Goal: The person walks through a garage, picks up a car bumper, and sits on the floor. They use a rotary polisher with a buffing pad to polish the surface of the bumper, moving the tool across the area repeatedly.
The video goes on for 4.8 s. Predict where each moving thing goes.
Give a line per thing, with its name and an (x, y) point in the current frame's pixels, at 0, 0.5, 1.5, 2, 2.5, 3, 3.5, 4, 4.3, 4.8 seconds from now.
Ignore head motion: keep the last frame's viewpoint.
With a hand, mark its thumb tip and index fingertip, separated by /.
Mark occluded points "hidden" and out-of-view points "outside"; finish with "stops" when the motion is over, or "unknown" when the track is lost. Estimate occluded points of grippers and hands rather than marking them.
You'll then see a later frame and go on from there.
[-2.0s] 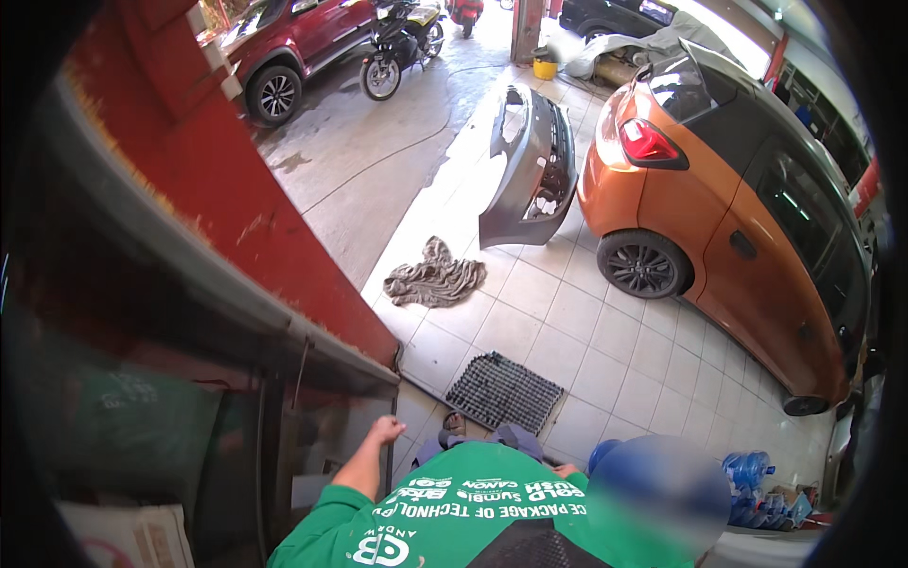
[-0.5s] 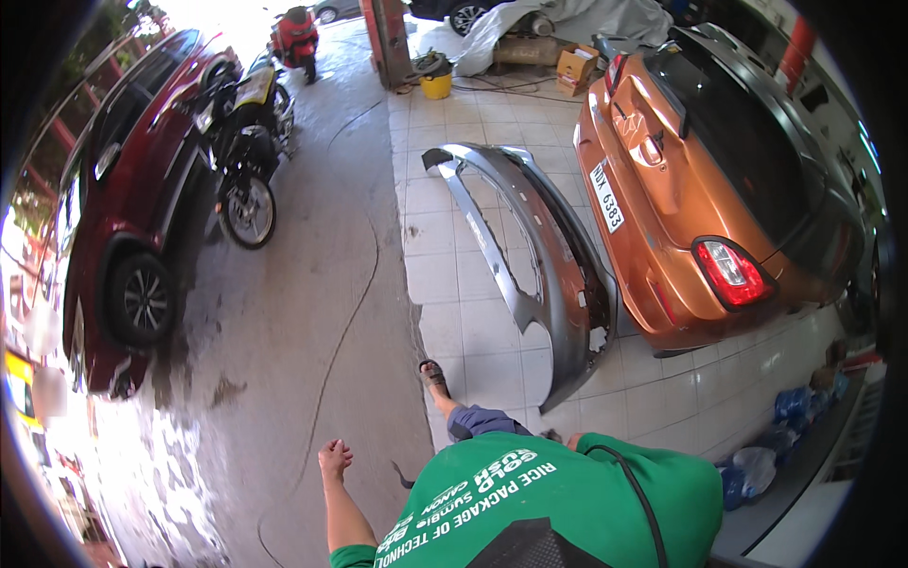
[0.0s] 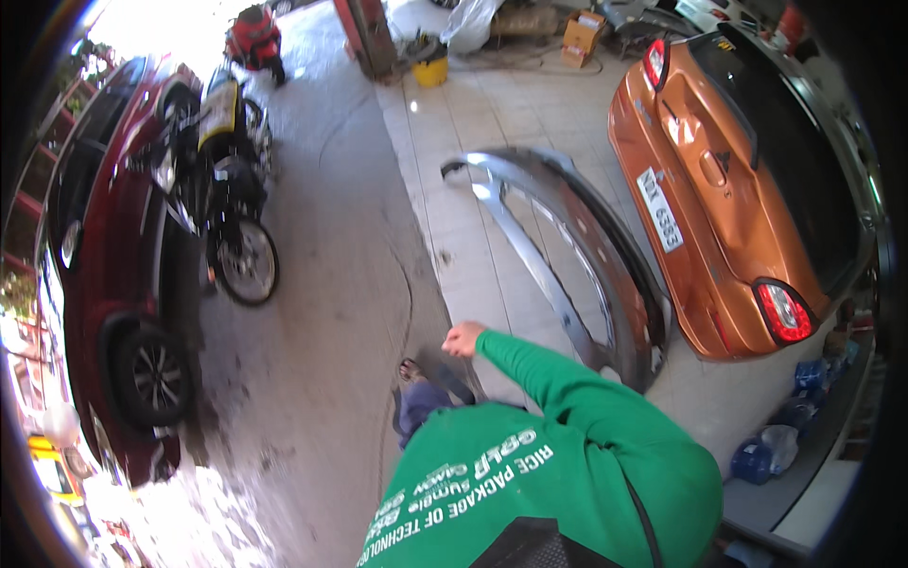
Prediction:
left hand: (409, 466)/(410, 466) (295, 265)/(293, 269) (380, 100)/(379, 102) (452, 66)/(452, 67) (516, 37)/(517, 41) outside (656, 12)/(660, 10) (644, 61)/(641, 58) (682, 64)/(681, 67) (688, 70)/(687, 72)
right hand: (444, 352)/(449, 352) (498, 319)/(508, 327) (466, 169)/(464, 179) (497, 120)/(492, 126) (611, 34)/(626, 41) outside (704, 37)/(717, 46) (694, 107)/(694, 117) (709, 110)/(709, 114) (751, 110)/(749, 112)

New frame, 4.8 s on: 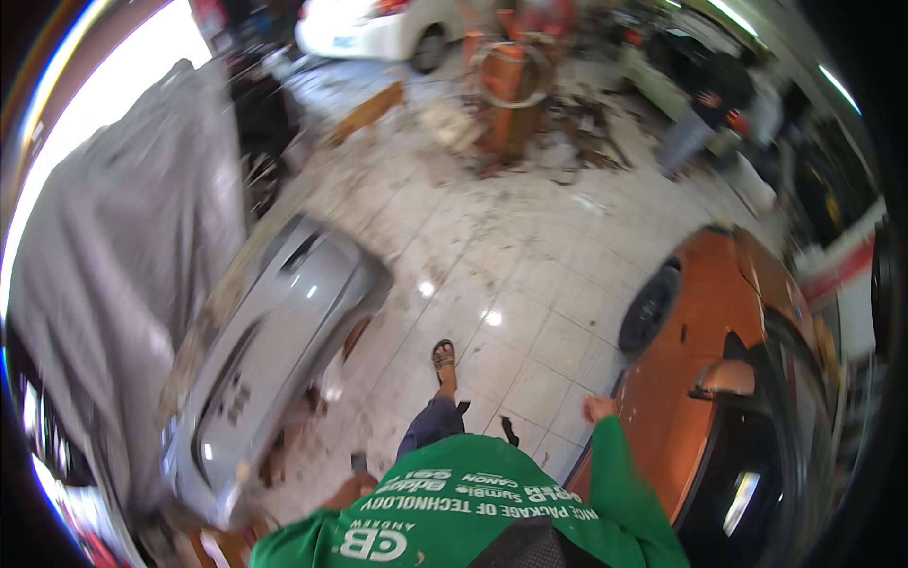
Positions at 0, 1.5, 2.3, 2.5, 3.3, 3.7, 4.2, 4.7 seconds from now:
left hand: (381, 465)/(382, 468) (370, 161)/(369, 168) (335, 153)/(335, 160) (333, 129)/(334, 136) (307, 84)/(308, 87) (296, 90)/(298, 92) (270, 76)/(271, 80) (260, 72)/(255, 77)
right hand: (582, 394)/(580, 407) (463, 179)/(467, 184) (420, 113)/(424, 118) (390, 75)/(392, 79) (378, 74)/(379, 77) (336, 57)/(337, 59) (302, 58)/(304, 59) (283, 61)/(285, 64)

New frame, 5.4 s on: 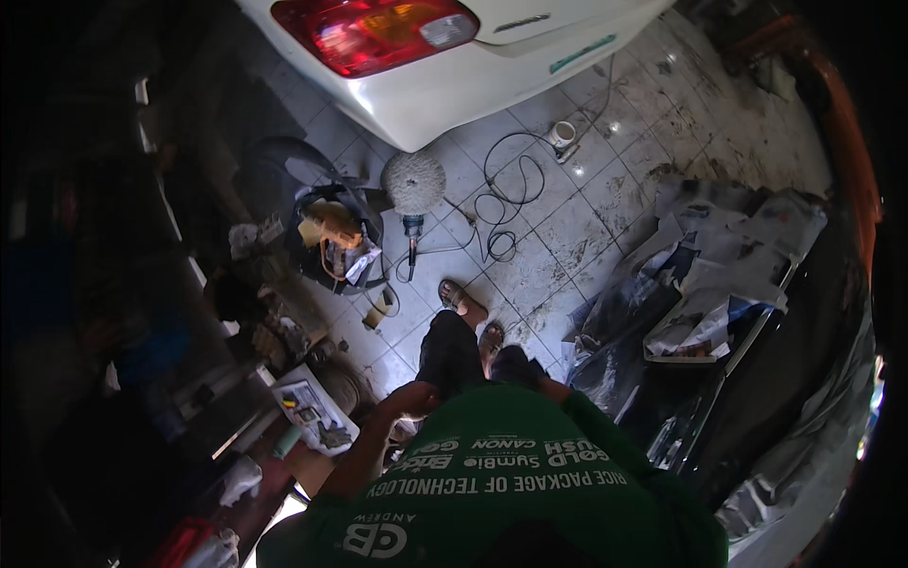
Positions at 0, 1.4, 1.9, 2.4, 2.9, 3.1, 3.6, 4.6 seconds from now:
rotary polisher with wool buffing pad: (414, 200) (414, 200) (466, 217) (483, 287) (510, 328) (520, 332) (532, 330) (488, 333)
left hand: (438, 407)/(434, 404) (417, 160)/(432, 151) (455, 208)/(459, 185) (482, 281)/(495, 257) (523, 344)/(532, 324) (548, 334)/(553, 325) (534, 175)/(538, 158) (531, 155)/(532, 150)
right hand: (523, 401)/(523, 400) (605, 437)/(625, 467) (601, 438)/(624, 465) (508, 354)/(541, 342) (488, 294)/(521, 291) (496, 308)/(523, 299) (510, 330)/(516, 324) (497, 342)/(492, 334)

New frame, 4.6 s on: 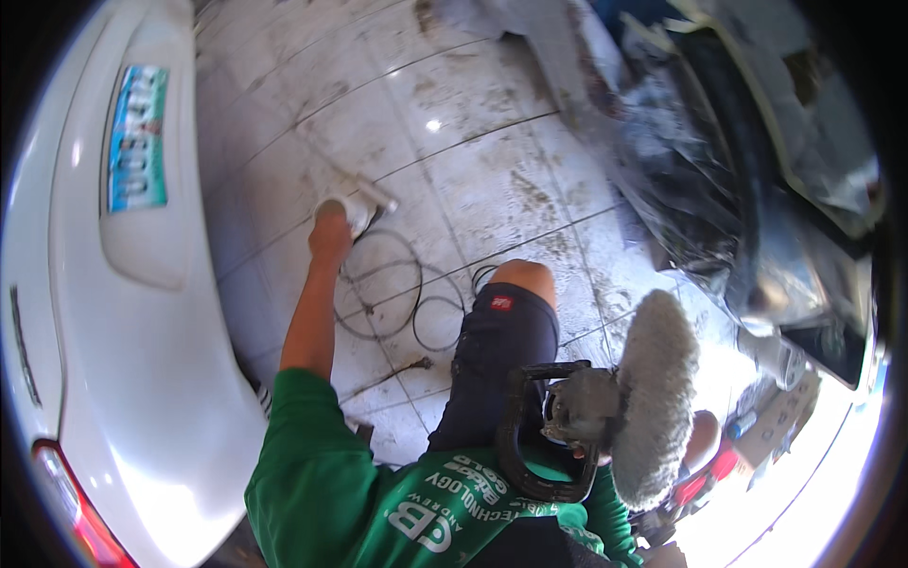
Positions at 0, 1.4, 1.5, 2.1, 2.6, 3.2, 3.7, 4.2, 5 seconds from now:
rotary polisher with wool buffing pad: (596, 408) (627, 400) (661, 399) (690, 409) (702, 396) (714, 405) (675, 272) (694, 291) (714, 282)
left hand: (341, 224)/(334, 219) (332, 181)/(335, 197) (419, 167)/(415, 177) (694, 275)/(738, 254) (758, 331)/(754, 288) (727, 448)/(735, 417) (754, 406)/(747, 391) (705, 394)/(713, 383) (724, 398)/(733, 385)
right hand: (618, 416)/(600, 392) (651, 439)/(628, 391) (671, 442)/(653, 390) (701, 435)/(693, 388) (707, 422)/(702, 392) (700, 398)/(684, 372) (568, 410)/(588, 378) (571, 332)/(583, 315) (591, 336)/(597, 322)

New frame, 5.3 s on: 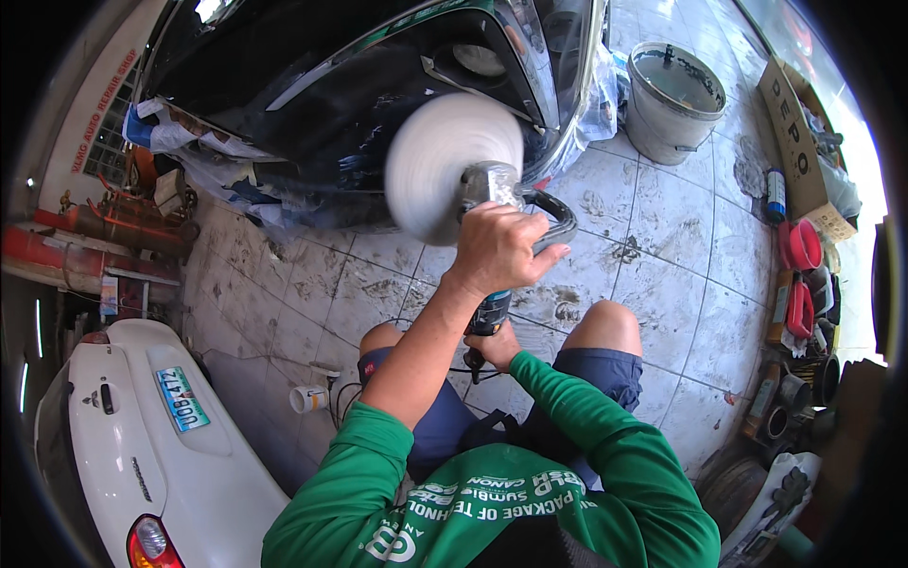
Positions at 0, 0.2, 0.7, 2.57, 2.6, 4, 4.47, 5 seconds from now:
rotary polisher with wool buffing pad: (484, 199) (481, 193) (494, 195) (454, 229) (444, 230) (472, 206) (447, 185) (456, 182)
left hand: (557, 250)/(535, 234) (559, 240)/(535, 225) (580, 232)/(553, 223) (522, 285)/(492, 284) (515, 286)/(485, 286) (549, 254)/(524, 251) (530, 217)/(503, 218) (549, 208)/(522, 212)
right hand: (465, 338)/(466, 329) (473, 338)/(475, 328) (481, 348)/(481, 336) (441, 356)/(441, 344) (439, 356)/(439, 342) (453, 348)/(453, 339) (467, 348)/(470, 345) (487, 348)/(487, 344)

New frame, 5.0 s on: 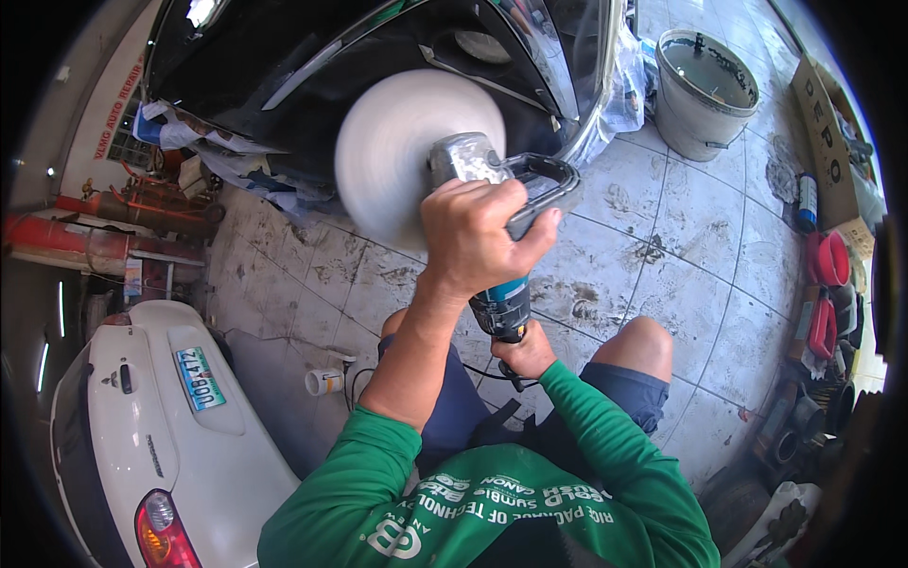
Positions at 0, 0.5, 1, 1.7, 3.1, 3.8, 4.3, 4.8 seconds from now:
rotary polisher with wool buffing pad: (460, 177) (494, 185) (406, 223) (414, 204) (509, 194) (426, 221) (393, 233) (470, 210)
left hand: (552, 210)/(521, 214) (566, 249)/(529, 232) (430, 265)/(408, 261) (403, 224)/(400, 230) (546, 241)/(516, 240) (469, 285)/(442, 281) (438, 294)/(416, 288) (528, 280)/(501, 274)
right hand: (494, 346)/(495, 342) (498, 341)/(498, 336) (496, 344)/(498, 329) (556, 311)/(558, 288) (555, 337)/(558, 330) (472, 336)/(475, 322) (446, 341)/(449, 327) (450, 341)/(457, 328)

